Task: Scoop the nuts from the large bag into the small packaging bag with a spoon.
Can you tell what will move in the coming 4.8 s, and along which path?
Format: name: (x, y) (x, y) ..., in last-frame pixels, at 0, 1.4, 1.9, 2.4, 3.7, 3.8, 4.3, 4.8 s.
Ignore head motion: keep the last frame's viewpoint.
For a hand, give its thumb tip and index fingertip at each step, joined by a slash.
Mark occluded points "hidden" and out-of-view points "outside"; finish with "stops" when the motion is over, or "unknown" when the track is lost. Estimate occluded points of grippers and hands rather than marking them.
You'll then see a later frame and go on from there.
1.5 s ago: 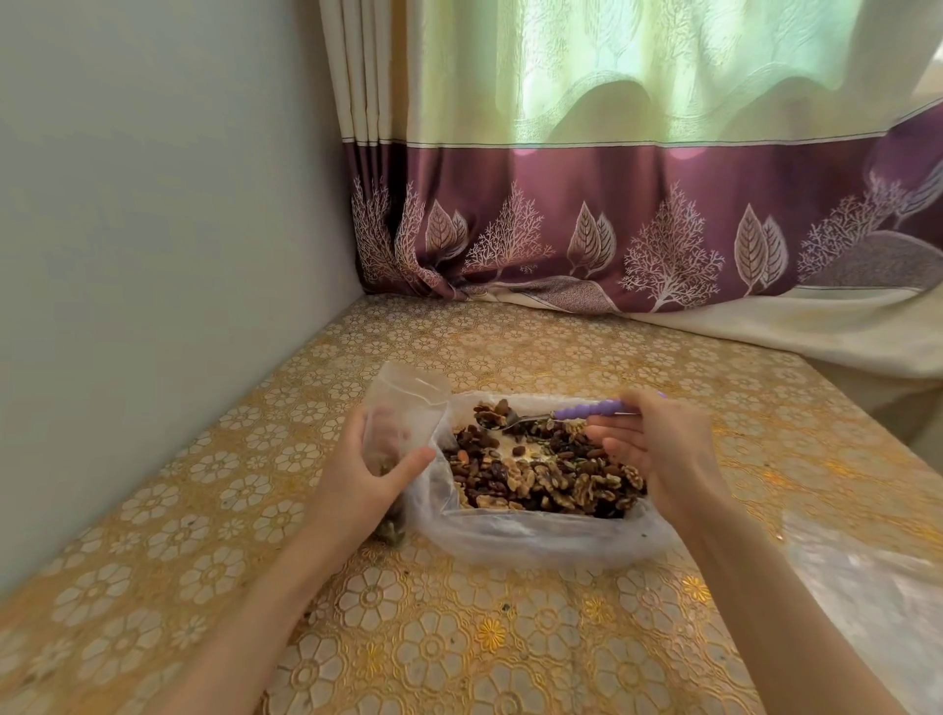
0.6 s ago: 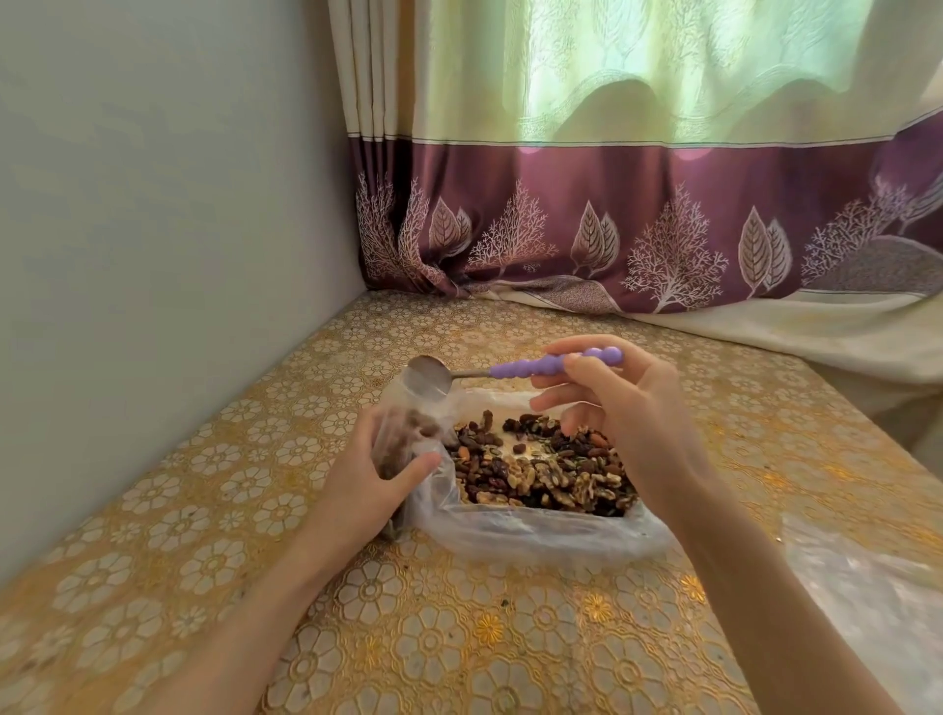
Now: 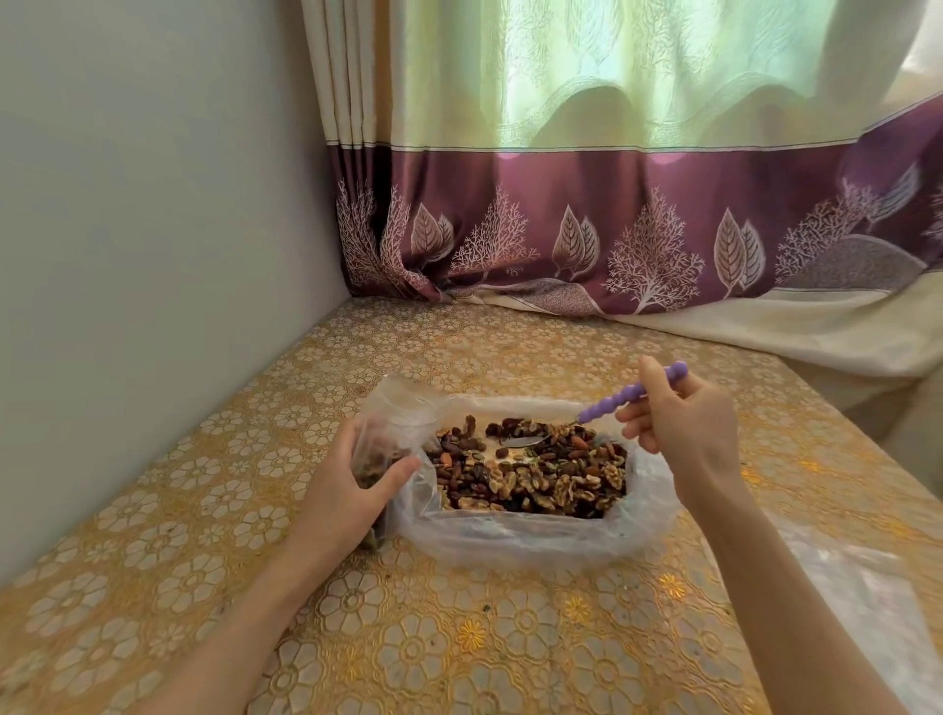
metal spoon with purple handle: (594, 411) (589, 435) (544, 377) (452, 377) (560, 441) (561, 441) (567, 403) (480, 393)
small clear zip bag of nuts: (389, 457) (388, 459) (386, 457) (369, 460) (381, 461) stops
right hand: (645, 360)/(623, 397) (644, 397)/(618, 426) (607, 337)/(578, 371) (493, 349)/(471, 371) (601, 388)/(582, 424) (606, 390)/(587, 424) (629, 362)/(599, 391) (544, 346)/(510, 378)

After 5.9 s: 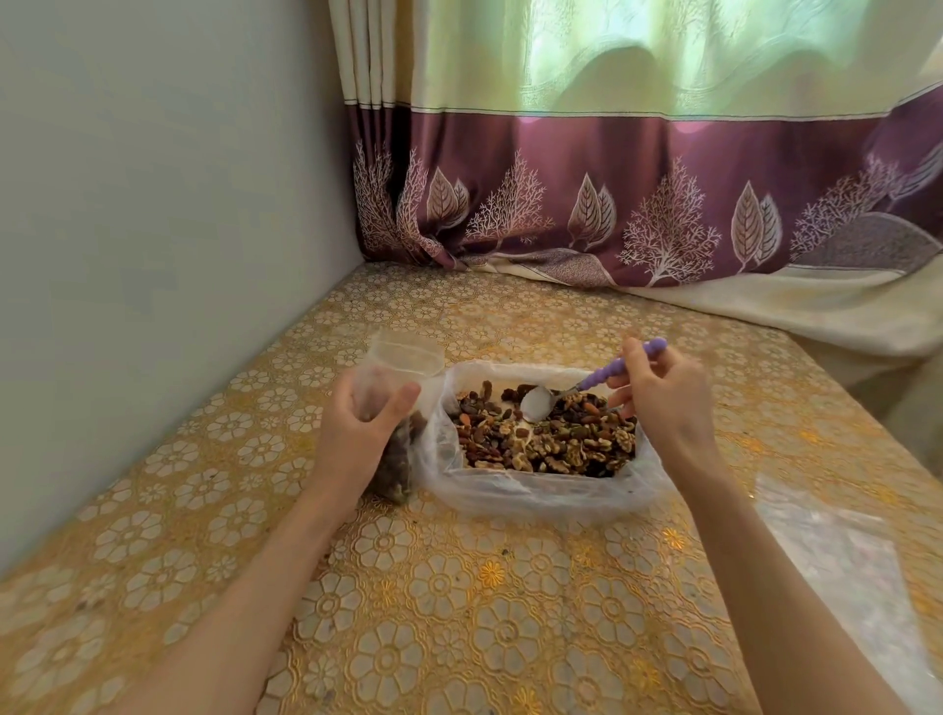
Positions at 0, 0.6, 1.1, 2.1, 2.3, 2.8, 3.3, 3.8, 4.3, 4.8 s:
metal spoon with purple handle: (592, 380) (572, 392) (538, 346) (598, 374) (582, 392) (564, 404) (562, 348) (501, 350) (588, 378) (539, 407)
small clear zip bag of nuts: (395, 420) (409, 420) stops
left hand: (419, 387)/(393, 365) (445, 432)/(408, 375) (440, 434)/(412, 377) (442, 431)/(407, 374) (440, 428)/(409, 374) (442, 430)/(411, 377) stops
right hand: (629, 338)/(608, 368) (626, 359)/(603, 382) (605, 308)/(572, 337) (641, 326)/(622, 353) (618, 341)/(601, 372) (614, 360)/(596, 387) (630, 314)/(596, 338) (553, 325)/(528, 340) (627, 336)/(602, 365) (581, 362)/(559, 394)

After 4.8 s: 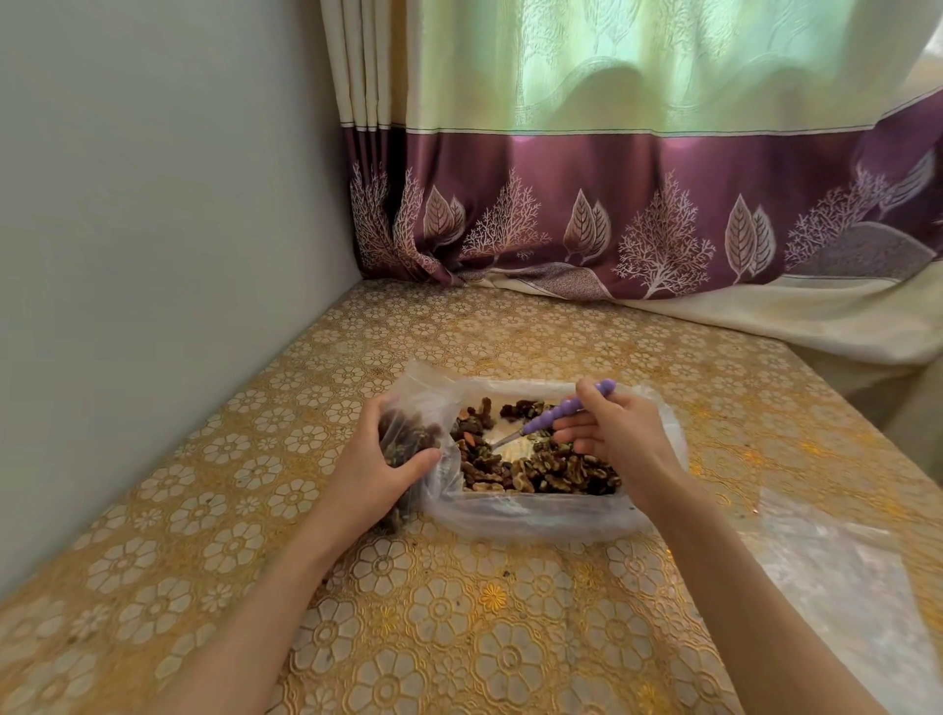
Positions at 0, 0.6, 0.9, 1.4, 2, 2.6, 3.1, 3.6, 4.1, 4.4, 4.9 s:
metal spoon with purple handle: (538, 423) (575, 366) (522, 360) (521, 342) (586, 409) (563, 422) (584, 357) (519, 360) (590, 380) (586, 405) (550, 433)
small clear zip bag of nuts: (411, 444) (413, 444) (411, 445) (406, 443) (403, 444) (396, 431) (427, 458) stops
left hand: (446, 451)/(409, 398) (447, 455)/(413, 396) (449, 455)/(412, 398) (438, 442)/(415, 394) (415, 474)/(412, 412) (429, 452)/(405, 387) (458, 474)/(449, 416) (460, 489)/(447, 412) (453, 485)/(448, 413) (432, 448)/(453, 417) (434, 443)/(451, 418)
right hand: (579, 378)/(558, 410) (641, 334)/(608, 357) (582, 326)/(552, 351) (586, 326)/(555, 329) (629, 358)/(609, 387) (613, 371)/(593, 400) (653, 319)/(618, 345) (573, 325)/(547, 348) (643, 333)/(616, 361) (632, 354)/(607, 386) (587, 375)/(571, 413)

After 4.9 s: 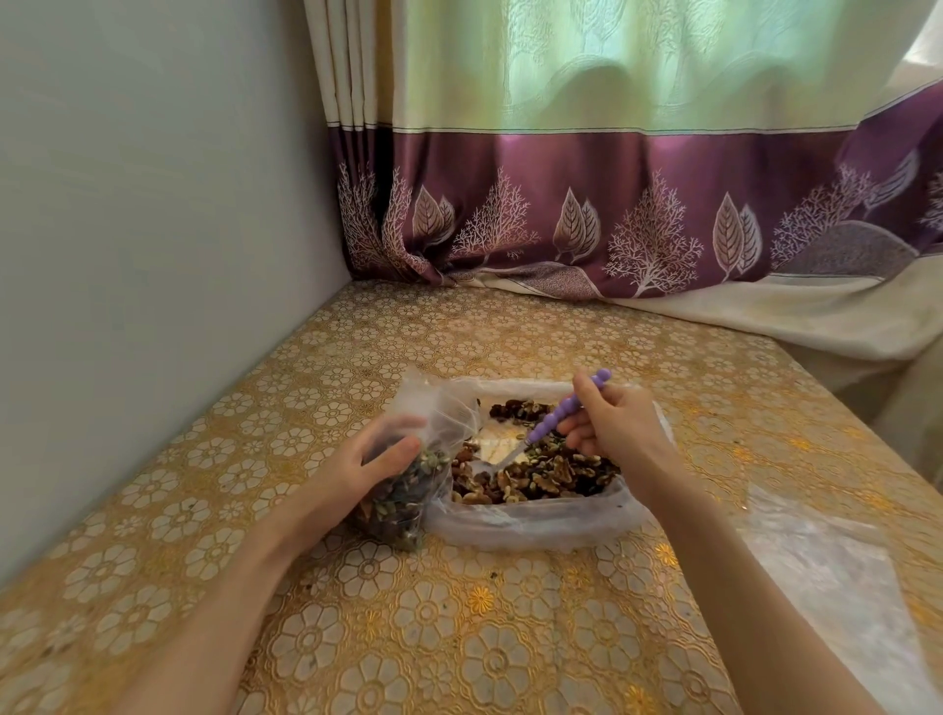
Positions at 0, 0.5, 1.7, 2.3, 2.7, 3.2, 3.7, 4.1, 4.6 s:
metal spoon with purple handle: (538, 432) (558, 416) (559, 345) (549, 413) (537, 421) (563, 365) (491, 360) (571, 339) (563, 412)
small clear zip bag of nuts: (413, 461) (412, 462) (391, 448) (381, 438) (385, 443) (406, 465) (406, 463) (392, 456) (389, 451)
left hand: (418, 444)/(438, 419) (421, 443)/(435, 419) (397, 427)/(417, 402) (397, 422)/(402, 406) (399, 426)/(405, 407) (431, 432)/(429, 433) (425, 430)/(425, 416) (407, 432)/(415, 422) (398, 423)/(403, 419)
right hand: (575, 373)/(558, 412) (611, 367)/(589, 398) (623, 319)/(585, 341) (592, 363)/(566, 400) (583, 378)/(560, 408) (629, 330)/(595, 355) (548, 330)/(518, 341) (637, 307)/(600, 331) (599, 353)/(583, 389)

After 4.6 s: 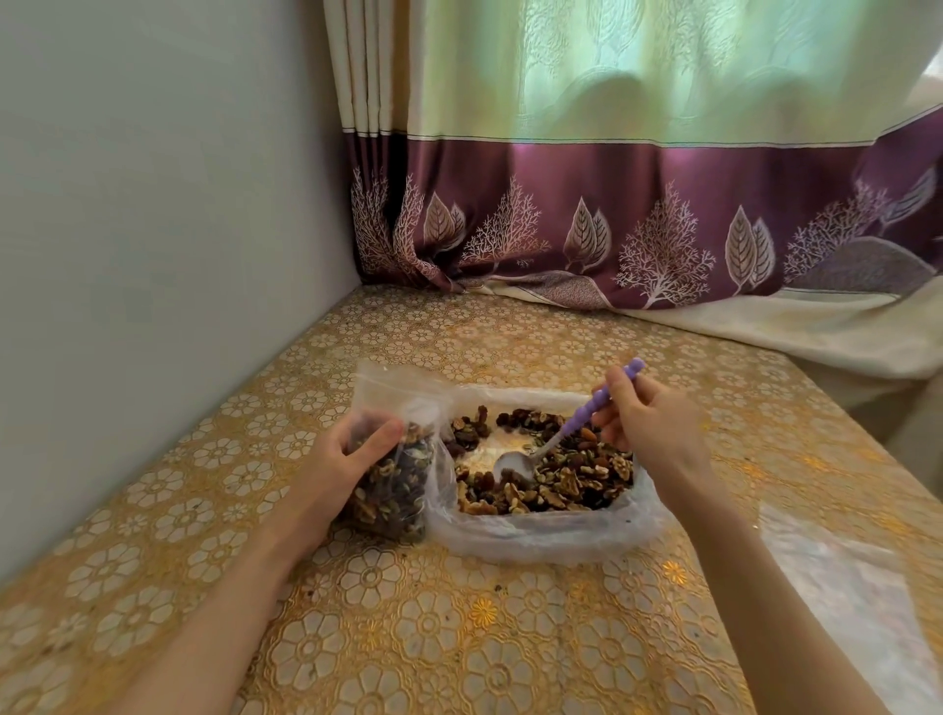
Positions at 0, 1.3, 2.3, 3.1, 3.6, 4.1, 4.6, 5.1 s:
metal spoon with purple handle: (572, 423) (528, 365) (545, 433) (549, 426) (544, 376) (527, 347) (577, 415) (543, 451)
small clear zip bag of nuts: (395, 457) (409, 476) (363, 436) (407, 475) (408, 483) (395, 464) (380, 449) (385, 451)
left hand: (406, 430)/(410, 426) (424, 453)/(443, 438) (380, 412)/(388, 403) (424, 445)/(434, 440) (428, 454)/(445, 442) (417, 451)/(429, 416) (398, 431)/(402, 418) (402, 430)/(410, 418)
right hand: (610, 365)/(592, 400) (592, 326)/(559, 351) (583, 374)/(567, 413) (602, 394)/(579, 415) (615, 336)/(581, 361) (596, 325)/(562, 335) (619, 361)/(598, 389) (580, 390)/(568, 428)

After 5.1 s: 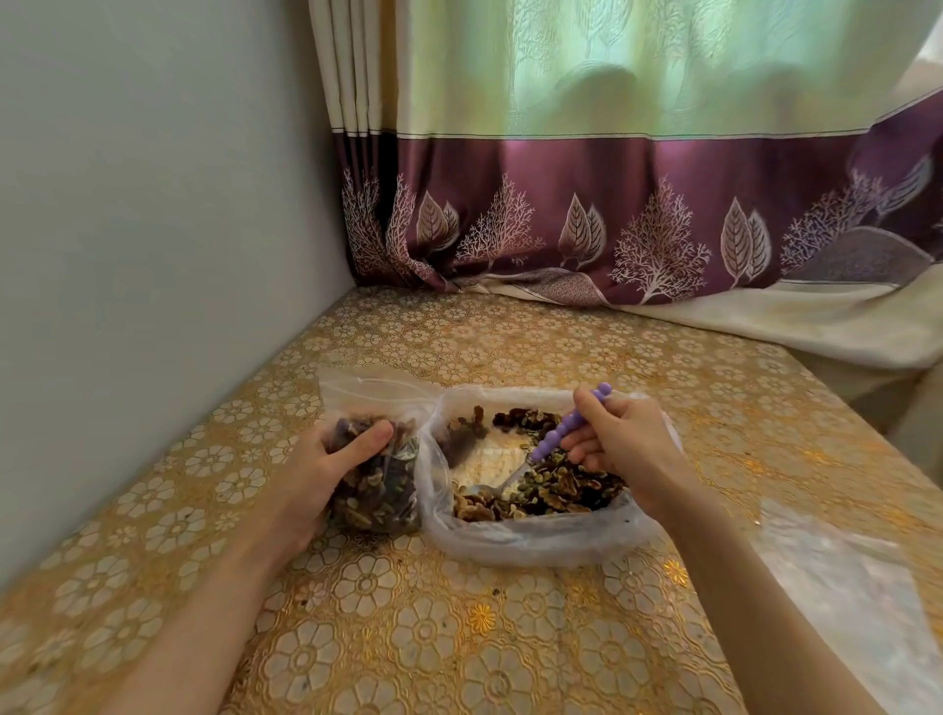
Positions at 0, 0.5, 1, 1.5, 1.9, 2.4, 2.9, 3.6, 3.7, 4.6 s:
metal spoon with purple handle: (539, 451) (553, 437) (557, 370) (523, 341) (558, 390) (534, 431) (525, 456) (572, 390) (569, 375) (570, 360)
small clear zip bag of nuts: (377, 456) (401, 471) (406, 480) (396, 473) (364, 447) (368, 448) (372, 450) (401, 481) (403, 482) (376, 457)
left hand: (393, 434)/(403, 421) (418, 448)/(427, 425) (421, 452)/(430, 447) (409, 456)/(420, 434) (382, 427)/(389, 408) (388, 433)/(396, 414) (391, 432)/(399, 413) (426, 451)/(432, 430) (432, 449)/(432, 434) (394, 430)/(391, 406)
right hand: (576, 388)/(564, 427) (604, 389)/(584, 418) (633, 322)/(598, 353) (590, 318)/(559, 326) (606, 343)/(583, 370) (573, 373)/(558, 407) (561, 398)/(548, 431) (634, 352)/(606, 377) (636, 336)/(604, 363) (639, 327)/(606, 350)

